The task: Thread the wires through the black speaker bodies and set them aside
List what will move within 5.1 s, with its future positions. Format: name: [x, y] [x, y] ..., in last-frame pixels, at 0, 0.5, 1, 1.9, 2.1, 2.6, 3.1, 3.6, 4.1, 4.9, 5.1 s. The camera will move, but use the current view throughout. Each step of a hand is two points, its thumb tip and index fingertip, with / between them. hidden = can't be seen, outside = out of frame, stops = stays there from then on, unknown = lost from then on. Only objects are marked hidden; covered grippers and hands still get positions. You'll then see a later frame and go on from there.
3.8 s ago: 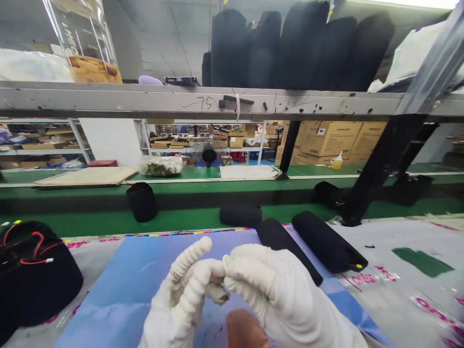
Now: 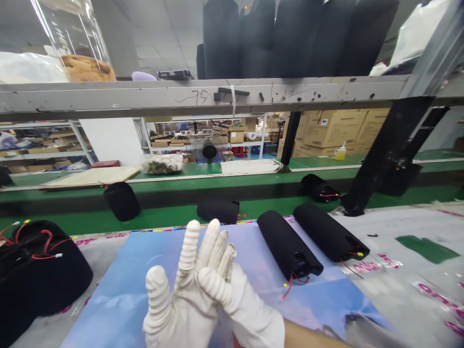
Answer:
black speaker body with wires: [218, 210] [218, 210] [218, 210] [218, 210] [218, 210] [218, 210] [198, 204] [359, 201] [364, 229] stops
left hand: [148, 264]/[193, 227] [187, 262]/[203, 237] [177, 274]/[155, 225] [245, 282]/[216, 239] [225, 277]/[195, 231] [195, 266]/[188, 237] [114, 277]/[155, 245] [165, 254]/[201, 237] [182, 254]/[219, 235] [180, 263]/[211, 244] [170, 264]/[171, 235]
right hand: [201, 252]/[193, 243] [200, 275]/[195, 265] [256, 228]/[215, 233] [250, 250]/[219, 273] [264, 241]/[223, 246] [247, 207]/[214, 199] [193, 201]/[195, 192] [343, 200]/[358, 179] [329, 202]/[338, 191] [233, 255]/[210, 243] [269, 226]/[232, 228]

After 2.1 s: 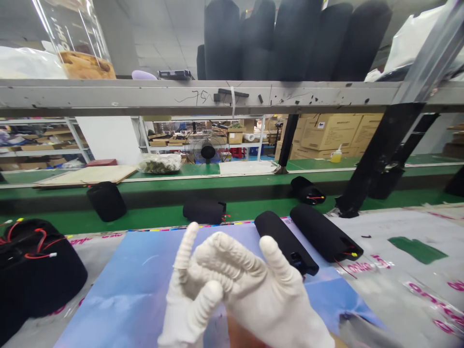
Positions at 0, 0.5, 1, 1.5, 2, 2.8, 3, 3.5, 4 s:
black speaker body with wires: [204, 212] [204, 212] [196, 204] [353, 202] [357, 230] stops
left hand: [222, 276]/[193, 230] [192, 265]/[186, 237] [110, 277]/[152, 244] [162, 254]/[199, 237] [179, 253]/[217, 235] [177, 263]/[209, 243] [167, 263]/[168, 234] [231, 300]/[218, 265] [162, 295]/[175, 272]
right hand: [261, 240]/[221, 245] [245, 207]/[212, 199] [191, 201]/[193, 192] [337, 201]/[352, 181] [324, 204]/[332, 193] [230, 254]/[207, 243] [265, 226]/[230, 227] [267, 267]/[226, 284] [272, 230]/[284, 210]

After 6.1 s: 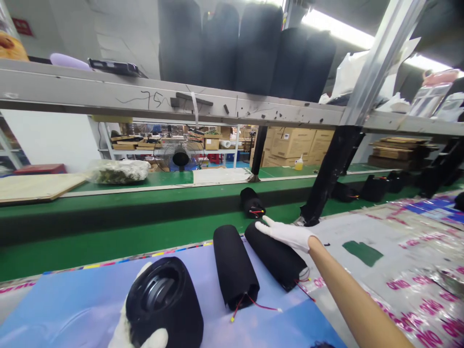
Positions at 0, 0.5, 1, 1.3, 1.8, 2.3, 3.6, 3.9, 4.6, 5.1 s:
black speaker body with wires: hidden hidden [165, 318] [164, 322] [184, 329] [183, 332] outside outside outside [173, 309]
black speaker body with wires: [235, 266] [235, 266] [235, 266] [259, 257] stops
black speaker body with wires: [276, 255] [285, 247] stops
black speaker body with wires: [252, 203] [261, 203] [304, 233] [310, 238] stops
right hand: [259, 219]/[262, 213] [263, 195]/[267, 193] [299, 236]/[307, 220] [244, 262]/[231, 237] outside/[207, 287] unknown

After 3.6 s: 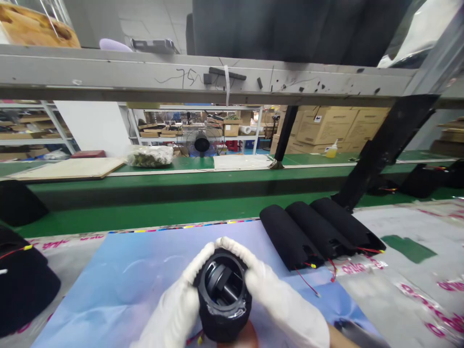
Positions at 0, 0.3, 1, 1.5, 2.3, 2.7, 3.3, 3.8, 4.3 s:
black speaker body with wires: [224, 295] [224, 294] [222, 298] [215, 262] [211, 271] [213, 269] [217, 269] [215, 271] [214, 276]
left hand: [214, 287]/[212, 247] [218, 296]/[213, 249] [183, 257]/[196, 241] [215, 301]/[182, 228] unknown
right hand: [236, 283]/[222, 244] [238, 297]/[227, 246] [246, 260]/[229, 240] [233, 303]/[248, 233] [238, 293]/[226, 275] [230, 299]/[223, 287] [235, 302]/[232, 240] [230, 292]/[219, 278] [231, 321]/[230, 290]

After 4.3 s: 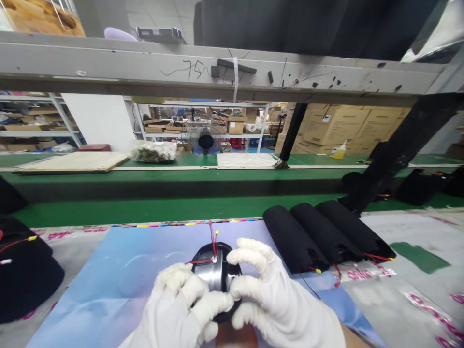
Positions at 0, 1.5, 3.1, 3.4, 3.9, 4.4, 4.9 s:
black speaker body with wires: [216, 277] [215, 288] [219, 273] [222, 285] [219, 302] [203, 286] [196, 196]
left hand: [215, 315]/[226, 297] [213, 335]/[221, 310] [206, 300]/[228, 293] [203, 299]/[229, 298] [211, 315]/[211, 276] [140, 251]/[131, 251] [160, 250]/[154, 250]
right hand: [233, 326]/[233, 293] [225, 277]/[229, 290] [242, 284]/[246, 294] [257, 256]/[259, 271] [248, 267]/[246, 280] [197, 281]/[223, 210] [204, 193]/[217, 170]

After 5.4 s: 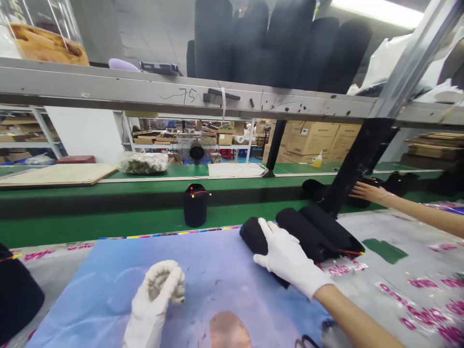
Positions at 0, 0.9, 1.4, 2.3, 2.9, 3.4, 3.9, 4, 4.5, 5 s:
black speaker body with wires: [265, 247] [228, 273] [226, 277] [223, 284] [221, 290] [226, 292] [232, 302] [232, 268] [233, 271] [245, 263]
left hand: [183, 268]/[174, 266] [235, 313]/[204, 252] [233, 317]/[199, 247] [198, 280]/[203, 251] [198, 279]/[203, 251] [195, 261]/[209, 247] unknown
right hand: [259, 258]/[260, 221] outside/[228, 250] [228, 341]/[227, 242] [235, 256]/[216, 252] [233, 271]/[218, 251] [234, 270]/[214, 250] [251, 286]/[243, 248] [249, 282]/[254, 232] [247, 294]/[248, 246] [262, 289]/[262, 265]

